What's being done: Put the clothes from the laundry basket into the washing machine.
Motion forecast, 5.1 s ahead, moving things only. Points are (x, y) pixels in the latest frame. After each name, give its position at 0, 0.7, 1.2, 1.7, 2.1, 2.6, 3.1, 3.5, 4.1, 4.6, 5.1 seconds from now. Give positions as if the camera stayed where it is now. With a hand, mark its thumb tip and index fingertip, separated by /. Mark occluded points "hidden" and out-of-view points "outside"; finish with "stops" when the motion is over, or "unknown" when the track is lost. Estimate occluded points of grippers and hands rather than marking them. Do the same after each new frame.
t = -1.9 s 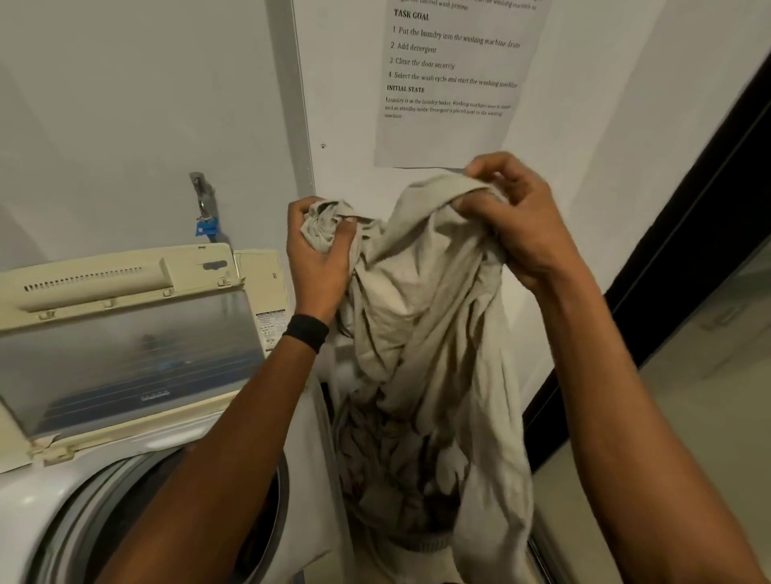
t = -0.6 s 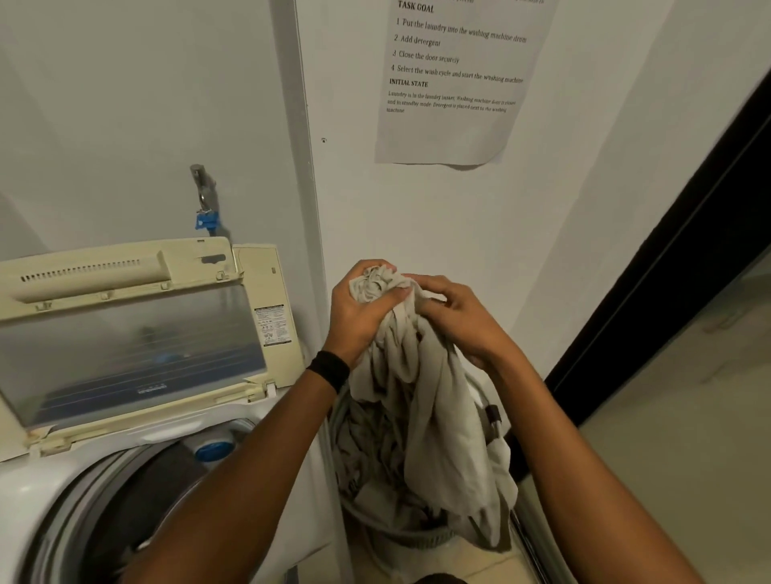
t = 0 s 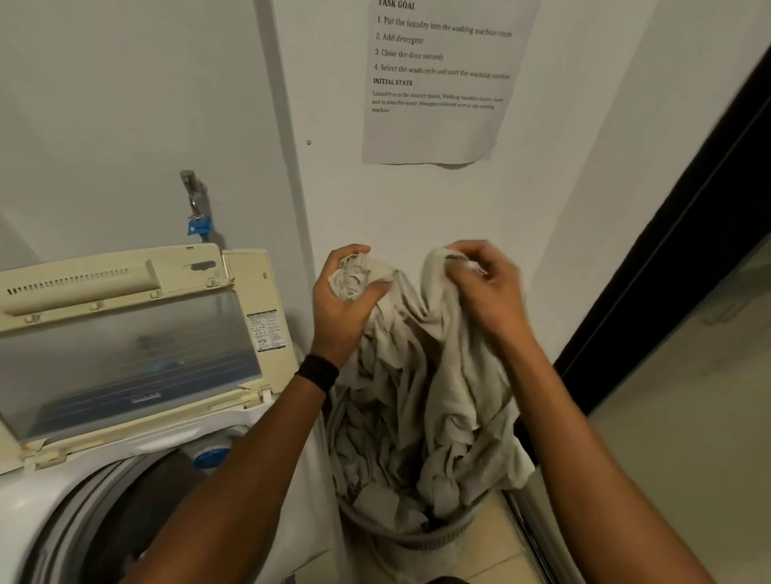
light grey cloth: (422, 385) (407, 402) (407, 400) (400, 385) (408, 386) (389, 385) (402, 385) (407, 327) (442, 344) (423, 365) (424, 349)
left hand: (389, 282)/(369, 254) (375, 289)/(361, 267) (424, 300)/(399, 249) (361, 282)/(345, 267) (416, 308)/(397, 251) (362, 278)/(350, 269) (427, 300)/(401, 247) (430, 211)/(413, 196) (375, 266)/(362, 250) (429, 281)/(403, 252) (363, 252)/(332, 228)
right hand: (444, 261)/(443, 256) (431, 352)/(431, 341) (398, 265)/(389, 267) (452, 333)/(452, 319) (411, 280)/(398, 273) (452, 348)/(448, 334) (427, 260)/(398, 259) (377, 340)/(429, 281) (480, 282)/(493, 235) (428, 267)/(428, 238) (471, 308)/(478, 292)

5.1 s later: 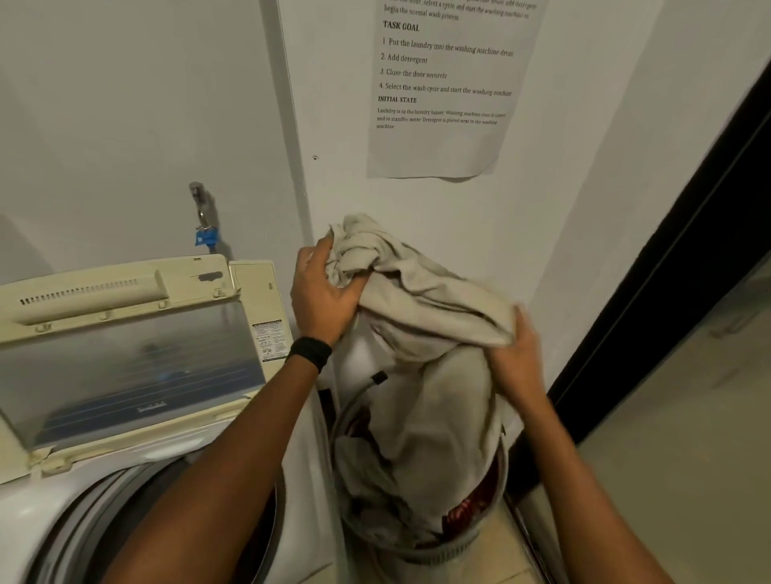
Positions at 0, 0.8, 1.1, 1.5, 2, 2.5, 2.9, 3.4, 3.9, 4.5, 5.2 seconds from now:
light grey cloth: (428, 361) (438, 368) (413, 341) (438, 327) (415, 328) (407, 310) (422, 318) (415, 315) (412, 323) (390, 329) (187, 434)
left hand: (368, 264)/(338, 240) (407, 297)/(396, 276) (367, 266)/(356, 252) (403, 318)/(371, 262) (388, 288)/(373, 250) (359, 266)/(339, 234) (416, 324)/(394, 274) (391, 311)/(368, 268) (380, 317)/(355, 300) (393, 345)/(362, 296) (184, 441)/(115, 412)
right hand: (475, 320)/(482, 304) (422, 282)/(420, 238) (429, 396)/(433, 362) (470, 255)/(481, 230) (431, 298)/(448, 253) (459, 338)/(471, 309) (435, 276)/(425, 274) (454, 309)/(451, 280) (499, 289)/(492, 276) (411, 286)/(407, 279) (192, 383)/(195, 351)

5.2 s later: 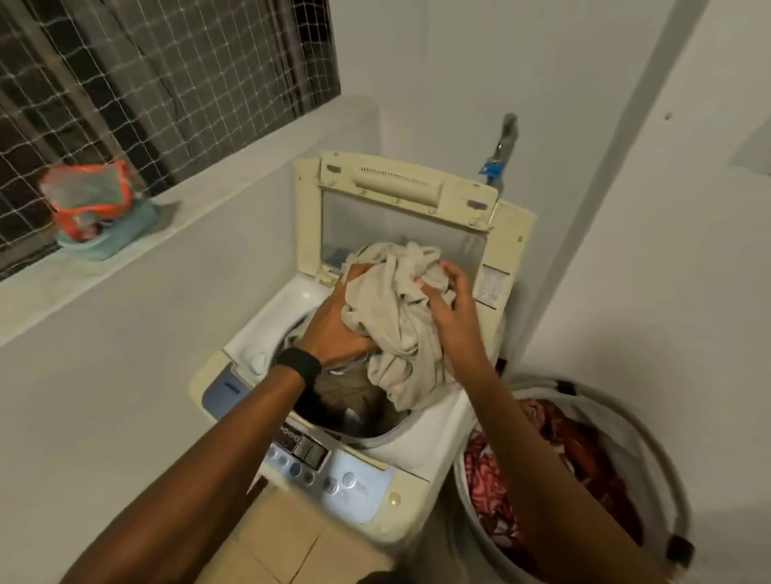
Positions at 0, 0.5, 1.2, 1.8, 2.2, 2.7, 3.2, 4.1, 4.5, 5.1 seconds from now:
light grey cloth: (395, 315) (359, 318) (357, 357) (376, 367) stops
red patterned curtain: (557, 464) (557, 464) (557, 464) (557, 464) (557, 464) (558, 480) (553, 480) (554, 482) (563, 480) (561, 481)
left hand: (394, 318)/(370, 271) (366, 334)/(363, 299) (369, 344)/(382, 333) (516, 397)/(524, 394) (525, 481)/(538, 439) (525, 492)/(522, 487) (540, 505)/(544, 465) (557, 440)/(564, 424) (572, 460)/(561, 409) (585, 435)/(585, 366)
right hand: (421, 282)/(435, 261) (371, 306)/(392, 295) (368, 361)/(375, 349) (529, 406)/(532, 398) (564, 493)/(562, 481) (581, 490)/(590, 489) (540, 487)/(539, 493) (567, 456)/(567, 459) (564, 470)/(567, 499) (596, 436)/(589, 410)

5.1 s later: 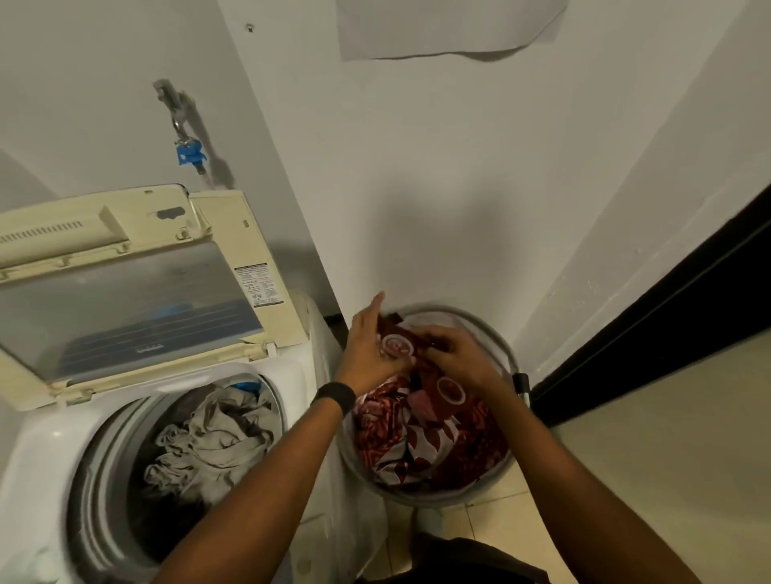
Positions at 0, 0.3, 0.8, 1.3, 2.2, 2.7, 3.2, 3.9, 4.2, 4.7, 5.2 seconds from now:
red patterned curtain: (424, 409) (419, 411) (413, 398) (415, 393) (422, 396) (409, 395) (433, 347) (412, 387) (411, 382) (418, 375) (429, 381)
left hand: (417, 358)/(386, 299) (401, 324)/(404, 320) (383, 286)/(363, 314) (393, 272)/(405, 272) (402, 272)/(419, 303) (387, 291)/(392, 306) (390, 235)/(399, 251) (400, 263)/(396, 260) (405, 262)/(395, 254) (375, 259)/(371, 254) (415, 287)/(419, 273)
right hand: (425, 352)/(409, 335) (406, 357)/(406, 319) (451, 343)/(441, 340) (420, 289)/(410, 282) (433, 305)/(432, 301) (423, 339)/(425, 322) (479, 197)/(504, 206) (388, 315)/(408, 270) (421, 336)/(437, 312) (460, 328)/(446, 315) (444, 296)/(448, 274)

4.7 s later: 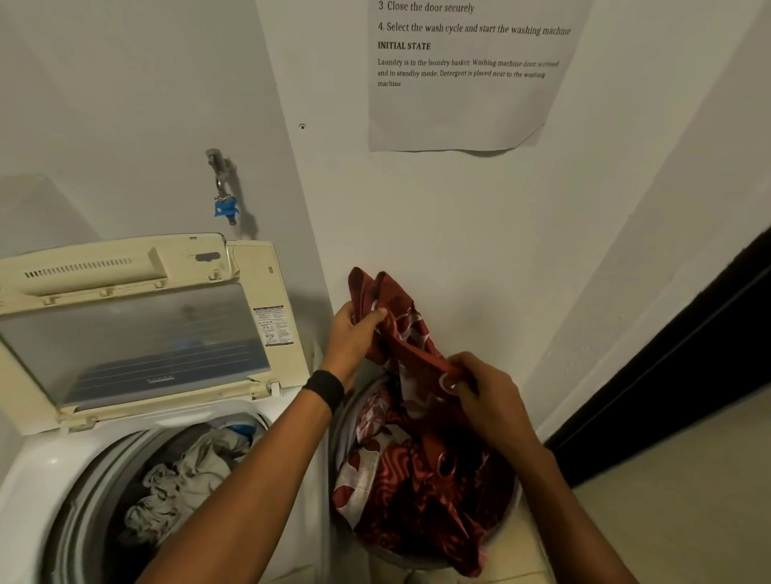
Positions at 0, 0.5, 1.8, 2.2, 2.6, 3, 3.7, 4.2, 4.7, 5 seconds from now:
red patterned curtain: (416, 421) (425, 426) (422, 423) (422, 430) (416, 417) (422, 418) (427, 403) (420, 422) (425, 385) (417, 352)
left hand: (382, 308)/(378, 304) (417, 335)/(421, 323) (418, 313)/(407, 302) (440, 315)/(420, 305) (407, 306)/(395, 299) (436, 323)/(423, 317) (409, 314)/(393, 300) (438, 317)/(423, 312) (426, 290)/(426, 285) (399, 243)/(391, 235)
right hand: (457, 377)/(444, 364) (443, 345)/(447, 325) (435, 325)/(429, 307) (422, 370)/(433, 331) (447, 401)/(442, 385) (434, 340)/(455, 335) (466, 320)/(467, 325) (423, 344)/(417, 330) (392, 408)/(421, 339) (404, 395)/(410, 365)

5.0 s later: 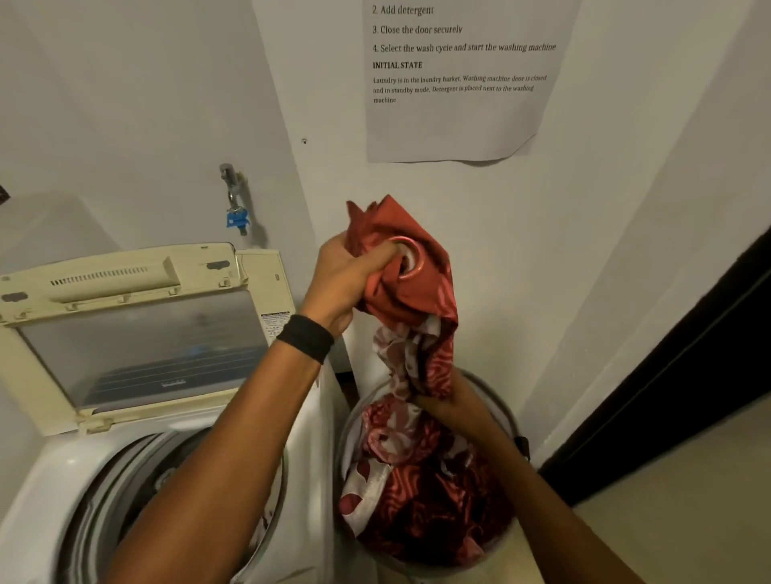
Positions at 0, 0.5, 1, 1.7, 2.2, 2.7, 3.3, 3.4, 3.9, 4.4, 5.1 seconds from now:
red patterned curtain: (416, 355) (432, 386) (435, 382) (426, 370) (425, 385) (425, 342) (445, 365) (435, 369) (411, 353) (457, 337) (407, 337)
left hand: (396, 249)/(389, 241) (420, 308)/(406, 284) (448, 340)/(416, 289) (424, 294)/(400, 265) (463, 343)/(416, 285) (428, 270)/(395, 243) (435, 343)/(420, 299) (426, 347)/(418, 304) (396, 313)/(374, 282) (390, 314)/(369, 285) (392, 306)/(356, 277)
right hand: (405, 399)/(410, 369) (423, 308)/(424, 300) (446, 331)/(446, 286) (436, 335)/(454, 314) (437, 332)/(444, 318) (385, 401)/(395, 358) (461, 307)/(473, 303) (448, 308)/(454, 308) (428, 355)/(431, 312) (486, 290)/(505, 261) (420, 361)/(444, 307)

